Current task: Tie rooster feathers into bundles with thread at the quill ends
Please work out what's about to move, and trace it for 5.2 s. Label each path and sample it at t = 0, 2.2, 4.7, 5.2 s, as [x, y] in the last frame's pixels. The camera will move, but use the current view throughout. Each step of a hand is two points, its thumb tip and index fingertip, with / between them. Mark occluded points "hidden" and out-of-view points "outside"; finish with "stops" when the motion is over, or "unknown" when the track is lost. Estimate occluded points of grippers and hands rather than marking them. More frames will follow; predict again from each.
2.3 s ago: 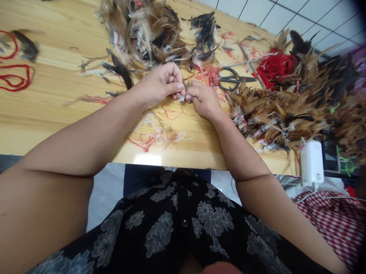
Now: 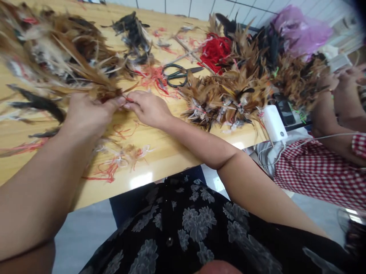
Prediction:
brown feather bundle: [112, 88] [222, 106] [202, 96] [202, 96]
left hand: [136, 104]/[120, 95] [103, 92]/[108, 85] unknown
right hand: [119, 101]/[121, 105] [216, 120]/[218, 123] [210, 102]/[208, 87] [220, 98]/[227, 79]

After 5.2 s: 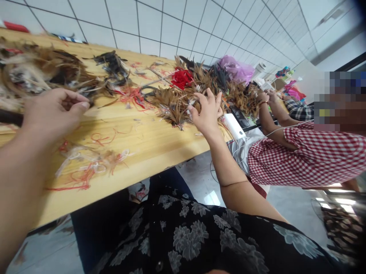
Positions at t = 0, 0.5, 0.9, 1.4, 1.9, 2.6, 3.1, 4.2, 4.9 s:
bunch of black feathers: hidden [17, 145] [17, 145] [17, 145] outside [108, 104] [110, 105] [105, 112] [112, 105]
curved black feather: [10, 118] [10, 118] [10, 118] [10, 118] [10, 118] [10, 118] hidden outside [98, 103]
clump of red and white thread scraps: [91, 166] [91, 166] [109, 141] [112, 135] stops
left hand: [82, 105]/[85, 105] [48, 115]/[56, 108] [98, 146]/[107, 142] outside outside [121, 118]/[105, 117] [46, 97]/[44, 95] outside [111, 109]/[90, 112]
right hand: [188, 108]/[191, 95] [122, 117]/[109, 102] [130, 118]/[118, 106] [125, 118]/[120, 122] [118, 126]/[115, 130] [114, 120]/[119, 125] [115, 121]/[127, 127] [116, 125]/[126, 131] [109, 118]/[117, 125]

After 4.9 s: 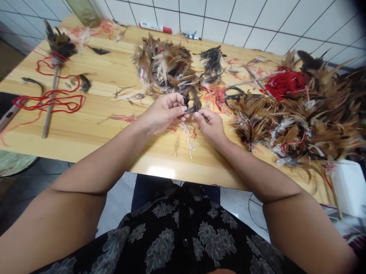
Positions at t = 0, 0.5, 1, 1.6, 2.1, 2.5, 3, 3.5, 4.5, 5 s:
bunch of black feathers: [196, 103] [191, 108] [193, 104] [198, 98] [193, 100] [199, 98] [206, 84] [225, 76] [222, 59] [234, 60]
left hand: [196, 108]/[180, 106] [196, 122]/[182, 115] [193, 119]/[182, 110] [192, 111]/[183, 103] [202, 118]/[186, 114] [209, 118]/[191, 114] [213, 105]/[195, 103] [226, 97]/[213, 94] [195, 52]/[197, 50] unknown
right hand: [190, 113]/[191, 120] [191, 120]/[190, 125] [188, 117]/[189, 124] [189, 113]/[190, 122] [190, 118]/[190, 125] [196, 117]/[192, 121] [198, 110]/[195, 105] [206, 94]/[212, 104] [217, 61]/[214, 75] [227, 61]/[216, 75]

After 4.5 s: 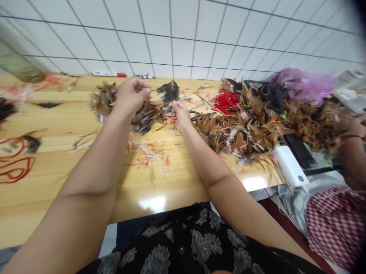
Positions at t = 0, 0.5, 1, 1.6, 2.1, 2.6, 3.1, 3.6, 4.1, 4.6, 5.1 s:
bunch of black feathers: [173, 93] [183, 91] [179, 90] [176, 89] [188, 88] [188, 88] [178, 87] [175, 88] [177, 93] [181, 88] [172, 87]
right hand: [170, 94]/[171, 105] [178, 92]/[174, 103] [175, 92]/[171, 103] [168, 94]/[170, 104] [182, 90]/[177, 101] [181, 91]/[178, 101] [171, 95]/[172, 105] [174, 99]/[175, 105] [170, 98]/[175, 105] [175, 100]/[179, 105] [172, 101]/[173, 105]

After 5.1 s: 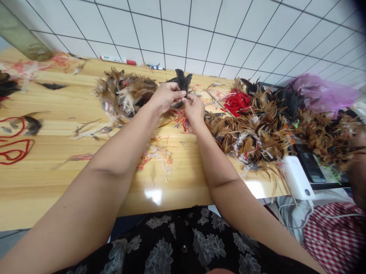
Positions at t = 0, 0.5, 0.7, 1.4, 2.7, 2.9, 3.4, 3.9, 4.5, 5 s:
bunch of black feathers: [184, 81] [184, 82] [186, 82] [198, 81] [180, 86] [180, 85] [176, 82] [178, 83] [167, 82] [174, 84]
left hand: [187, 97]/[180, 93] [188, 96]/[182, 93] [186, 94]/[181, 90] [169, 89]/[169, 85] [182, 96]/[174, 97] [183, 97]/[175, 96] [186, 94]/[176, 95] [190, 93]/[180, 96] [179, 81]/[165, 87] [182, 91]/[173, 91]
right hand: [181, 97]/[182, 102] [181, 94]/[184, 101] [184, 94]/[188, 100] [193, 96]/[197, 98] [178, 86]/[176, 102] [174, 88]/[177, 102] [174, 96]/[175, 104] [180, 96]/[181, 103] [174, 93]/[178, 99] [169, 93]/[175, 102]

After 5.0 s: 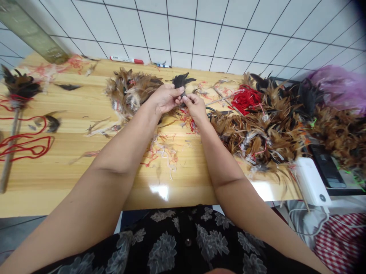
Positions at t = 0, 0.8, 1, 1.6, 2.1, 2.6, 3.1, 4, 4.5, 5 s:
bunch of black feathers: [180, 82] [192, 81] [201, 82] [200, 80] [188, 80] [188, 81] [186, 80] [208, 78] [198, 78] [194, 78]
left hand: [188, 89]/[179, 89] [176, 73]/[174, 73] [172, 79]/[171, 76] [178, 80]/[176, 80] [173, 90]/[171, 89] [181, 95]/[177, 90] [181, 96]/[179, 89] [181, 108]/[179, 107] [179, 101]/[174, 100] [185, 94]/[179, 91]
right hand: [175, 92]/[180, 100] [187, 88]/[188, 99] [197, 81]/[193, 97] [194, 84]/[188, 96] [184, 91]/[182, 98] [184, 92]/[183, 100] [180, 97]/[183, 104] [200, 83]/[193, 95] [188, 91]/[187, 100] [186, 93]/[186, 102]

